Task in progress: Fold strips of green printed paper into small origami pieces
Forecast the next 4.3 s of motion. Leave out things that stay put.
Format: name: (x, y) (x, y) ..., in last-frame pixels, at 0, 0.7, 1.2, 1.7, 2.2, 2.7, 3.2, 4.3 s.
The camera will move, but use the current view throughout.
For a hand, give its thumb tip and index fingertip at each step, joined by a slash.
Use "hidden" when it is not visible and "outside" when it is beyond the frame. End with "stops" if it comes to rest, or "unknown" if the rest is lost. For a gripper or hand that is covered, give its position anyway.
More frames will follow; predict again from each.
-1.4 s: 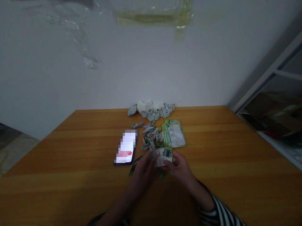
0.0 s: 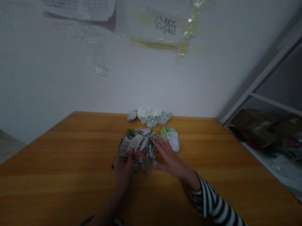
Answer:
printed paper slip: (131, 145) (131, 143) (144, 147) (156, 155) (158, 159) (154, 155) (155, 167) (159, 160)
stack of green printed papers: (171, 138) (172, 138) (183, 139) (187, 139) stops
left hand: (134, 148)/(134, 150) (135, 148)/(134, 150) (146, 151)/(142, 150) (153, 161)/(149, 152) (155, 161)/(154, 156) (155, 159)/(153, 156) (156, 161)/(157, 159) (157, 161)/(159, 161)
right hand: (155, 159)/(154, 139) (165, 131)/(163, 133) (177, 132)/(173, 134) (162, 155)/(159, 150) (165, 158)/(160, 160) (162, 169)/(157, 161) (165, 171)/(160, 167) (165, 161)/(166, 165)

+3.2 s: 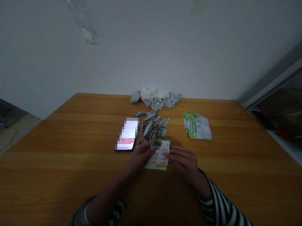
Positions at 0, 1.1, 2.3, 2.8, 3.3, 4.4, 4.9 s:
printed paper slip: (158, 155) (163, 147) (163, 149) stops
left hand: (159, 149)/(162, 146) (160, 148)/(164, 148) (157, 149)/(157, 157) (159, 147)/(160, 157) (157, 149)/(157, 158) (161, 150)/(162, 155) (160, 148)/(156, 156)
right hand: (169, 160)/(163, 156) (170, 148)/(171, 153) (163, 151)/(162, 153) (169, 151)/(168, 162) (170, 147)/(166, 161) (167, 150)/(167, 157) (163, 154)/(166, 165)

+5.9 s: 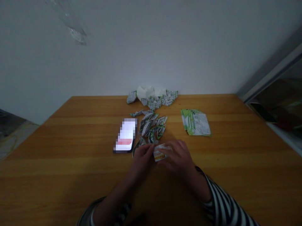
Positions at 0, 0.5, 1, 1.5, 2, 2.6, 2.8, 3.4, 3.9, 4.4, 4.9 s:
printed paper slip: (160, 153) (161, 153) (160, 153) (160, 152) (161, 159) (162, 154) (162, 154) (161, 156) (162, 162) (163, 160) (168, 162)
left hand: (157, 146)/(159, 149) (160, 148)/(162, 145) (158, 147)/(159, 147) (157, 145)/(155, 139) (160, 152)/(161, 142) (164, 154)/(158, 140) (164, 153)/(158, 140) (165, 155)/(159, 144) (160, 152)/(159, 159) (160, 150)/(162, 150) (162, 159)/(165, 156)
right hand: (160, 159)/(158, 149) (167, 149)/(164, 152) (166, 149)/(164, 153) (166, 148)/(167, 153) (159, 156)/(163, 163) (166, 146)/(169, 156) (168, 146)/(170, 156) (165, 152)/(166, 157) (162, 155)/(164, 160) (165, 153)/(167, 159) (165, 154)/(163, 152)

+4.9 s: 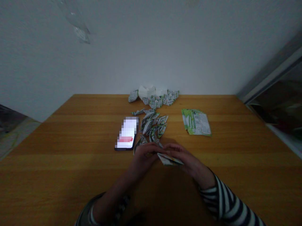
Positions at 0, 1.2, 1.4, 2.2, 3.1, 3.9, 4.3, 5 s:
printed paper slip: (168, 159) (161, 151) (159, 150) (160, 150) (161, 151) (161, 156) (165, 148) (164, 146)
left hand: (163, 157)/(166, 154) (159, 145)/(160, 145) (156, 142)/(159, 145) (156, 141)/(155, 143) (160, 146)/(158, 145) (157, 145)/(157, 153) (157, 146)/(161, 139) (159, 151)/(162, 150)
right hand: (166, 152)/(164, 150) (168, 155)/(158, 143) (167, 154)/(156, 144) (161, 151)/(159, 146) (164, 149)/(164, 154) (164, 153)/(162, 160) (168, 145)/(166, 136) (170, 150)/(169, 150)

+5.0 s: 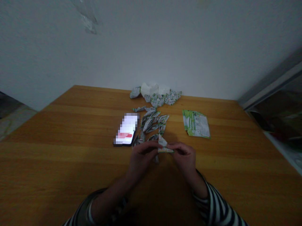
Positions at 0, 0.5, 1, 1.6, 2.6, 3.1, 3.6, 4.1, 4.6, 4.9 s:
printed paper slip: (164, 145) (162, 145) (162, 145) (162, 152) (156, 145) (156, 144) (156, 147) (163, 151) (166, 148) (167, 147)
left hand: (158, 149)/(161, 148) (163, 147)/(161, 147) (158, 145)/(159, 146) (159, 148)/(161, 147) (155, 137)/(154, 133) (154, 139)/(159, 136) (155, 143)/(158, 138) (160, 150)/(164, 137) (160, 149)/(166, 143) (162, 154)/(164, 138)
right hand: (169, 149)/(168, 149) (166, 146)/(166, 150) (165, 148)/(164, 150) (169, 150)/(166, 147) (159, 153)/(158, 143) (159, 151)/(156, 143) (160, 152)/(160, 141) (165, 147)/(162, 140) (170, 144)/(164, 137) (167, 159)/(165, 136)

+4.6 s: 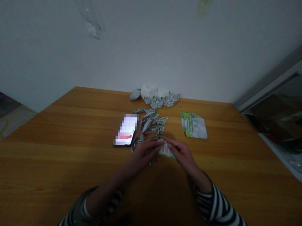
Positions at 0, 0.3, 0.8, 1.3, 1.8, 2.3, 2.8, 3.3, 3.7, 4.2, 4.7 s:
printed paper slip: (165, 149) (165, 148) (165, 146) (163, 145) (161, 144) (161, 144) (161, 146) (163, 145) (161, 144) (161, 146) (161, 148)
left hand: (159, 149)/(165, 144) (160, 155)/(163, 139) (160, 153)/(163, 139) (157, 146)/(160, 139) (160, 149)/(159, 139) (156, 142)/(156, 133) (158, 142)/(154, 133) (158, 145)/(161, 144) (160, 146)/(160, 141) (156, 147)/(160, 143) (154, 152)/(163, 148)
right hand: (168, 145)/(163, 138) (165, 159)/(163, 137) (168, 154)/(164, 142) (165, 156)/(163, 139) (167, 146)/(166, 145) (169, 143)/(168, 141) (162, 147)/(167, 136) (168, 143)/(168, 143) (162, 150)/(162, 143) (165, 148)/(162, 145) (169, 149)/(161, 148)

